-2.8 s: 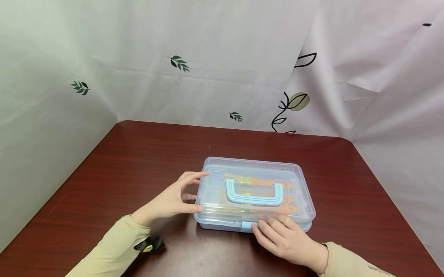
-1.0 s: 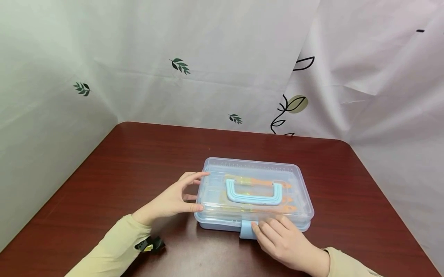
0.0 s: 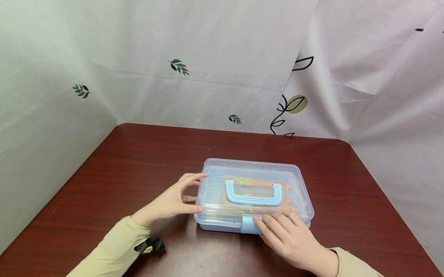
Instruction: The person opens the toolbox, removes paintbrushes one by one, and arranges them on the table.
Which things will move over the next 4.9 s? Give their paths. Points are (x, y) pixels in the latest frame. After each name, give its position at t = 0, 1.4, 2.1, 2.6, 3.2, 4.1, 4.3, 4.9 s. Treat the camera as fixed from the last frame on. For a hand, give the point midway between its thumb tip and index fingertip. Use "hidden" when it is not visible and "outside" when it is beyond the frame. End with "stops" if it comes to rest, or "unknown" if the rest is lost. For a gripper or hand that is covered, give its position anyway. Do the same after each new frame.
right hand: (256, 227) (259, 241) (253, 254) (249, 256) (245, 253) (253, 249) (261, 240) (285, 210)

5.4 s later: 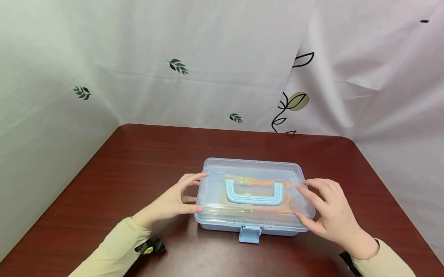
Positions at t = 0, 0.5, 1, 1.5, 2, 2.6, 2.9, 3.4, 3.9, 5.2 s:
blue plastic toolbox with clear lid: (254, 196) (254, 196) (254, 196) (254, 195) (254, 196) (254, 194) (254, 194) (255, 193) (255, 192) (254, 187)
left hand: (203, 192) (203, 197) (206, 203) (206, 204) (207, 200) (207, 189) (207, 188) (204, 189) (202, 188) (203, 152)
right hand: (296, 202) (296, 207) (294, 208) (293, 209) (297, 204) (298, 205) (302, 209) (310, 204) (312, 199) (307, 157)

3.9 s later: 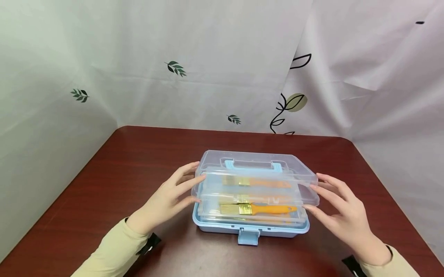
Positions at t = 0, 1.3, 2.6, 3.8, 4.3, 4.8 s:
blue plastic toolbox with clear lid: (253, 193) (252, 188) (252, 182) stops
left hand: (200, 190) (201, 154) (204, 128) (201, 127) (196, 126) (185, 119)
right hand: (310, 200) (305, 158) (306, 143) (300, 135) (300, 134) (307, 133)

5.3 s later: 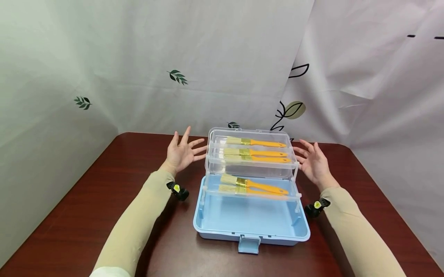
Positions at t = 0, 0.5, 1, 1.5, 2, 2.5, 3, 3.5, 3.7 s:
right hand: (306, 140) (310, 142) (308, 145) (307, 147) (308, 146) (311, 135) (295, 120) (269, 118) (261, 124)

